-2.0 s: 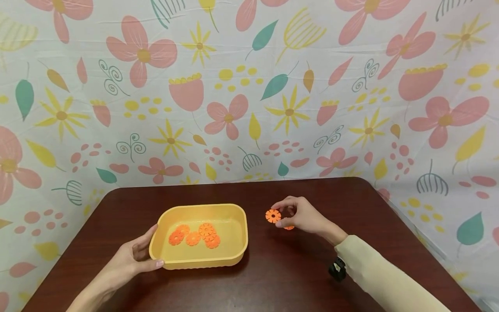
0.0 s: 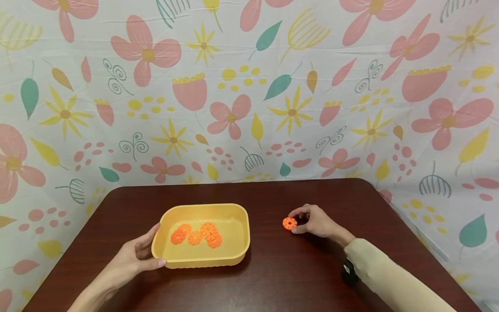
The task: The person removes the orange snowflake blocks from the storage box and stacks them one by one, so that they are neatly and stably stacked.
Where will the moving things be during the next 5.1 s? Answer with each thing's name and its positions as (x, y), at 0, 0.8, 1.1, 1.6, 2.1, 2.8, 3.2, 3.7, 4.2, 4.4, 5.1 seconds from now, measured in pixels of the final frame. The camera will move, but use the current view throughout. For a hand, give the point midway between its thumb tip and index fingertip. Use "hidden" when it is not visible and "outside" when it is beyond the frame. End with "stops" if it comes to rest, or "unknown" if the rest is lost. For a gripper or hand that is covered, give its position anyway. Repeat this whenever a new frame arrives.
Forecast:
right hand: (298, 224) (298, 224) (298, 223) (295, 222) (285, 221) (264, 220) (248, 222) (228, 226) (217, 229) (215, 230) (207, 237)

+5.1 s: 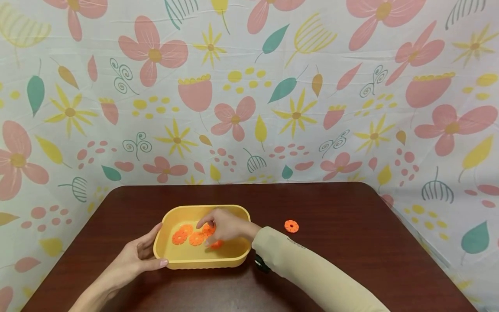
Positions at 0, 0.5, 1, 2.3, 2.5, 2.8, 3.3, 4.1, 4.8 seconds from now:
orange snowflake block: (196, 238) (196, 238) (196, 238) (198, 243) (197, 244) (198, 243) (199, 239) (202, 233) (217, 225)
right hand: (209, 238) (204, 240) (204, 240) (206, 245) (205, 245) (206, 245) (206, 240) (209, 235) (224, 227)

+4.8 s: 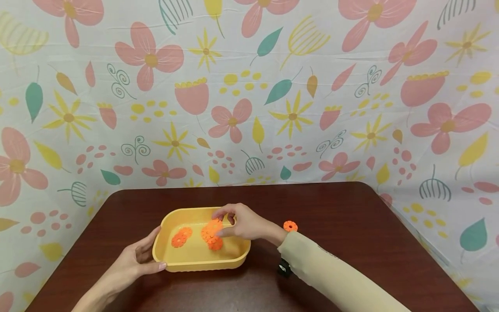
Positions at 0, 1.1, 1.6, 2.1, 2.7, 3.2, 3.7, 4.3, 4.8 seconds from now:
orange snowflake block: (215, 226) (255, 217) (275, 219) (290, 222) (291, 225) stops
right hand: (222, 228) (263, 219) (284, 221) (298, 222) stops

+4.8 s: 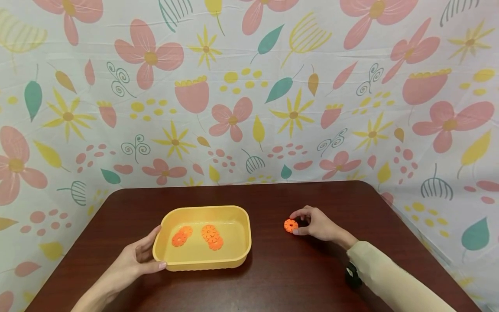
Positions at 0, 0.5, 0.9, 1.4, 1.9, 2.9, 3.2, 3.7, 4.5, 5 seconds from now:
right hand: (299, 225) (299, 225) (299, 226) (299, 226) (292, 226) (250, 228) (237, 230) (224, 231) (216, 235) (215, 235)

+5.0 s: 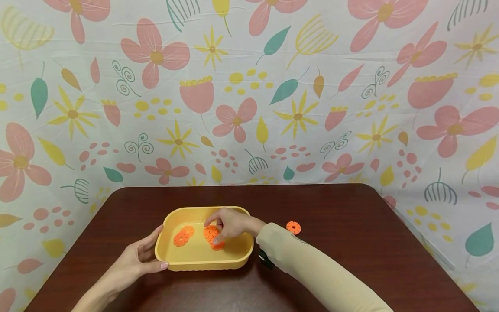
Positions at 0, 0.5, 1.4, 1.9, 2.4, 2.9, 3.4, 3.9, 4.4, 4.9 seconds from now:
orange snowflake block: (211, 233) (211, 233) (211, 238) (210, 239) (208, 237) (210, 236) (218, 229) (230, 220) (244, 215) (262, 212)
right hand: (217, 236) (218, 234) (218, 239) (217, 240) (216, 239) (218, 238) (224, 231) (237, 221) (252, 217) (270, 214)

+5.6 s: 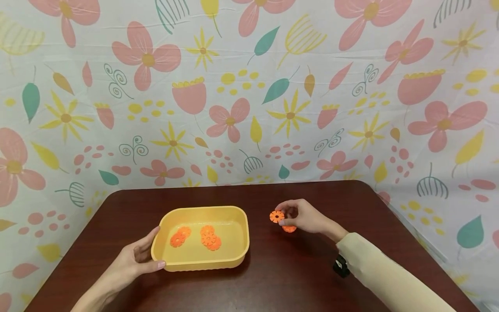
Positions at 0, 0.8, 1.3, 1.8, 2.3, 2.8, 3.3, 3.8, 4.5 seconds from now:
orange snowflake block: (277, 216) (290, 223) (290, 225) (289, 224) (289, 224) (289, 225) (288, 225) (288, 225) hidden
right hand: (286, 218) (299, 223) (300, 225) (298, 225) (298, 226) (298, 225) (295, 222) (289, 221) (265, 217)

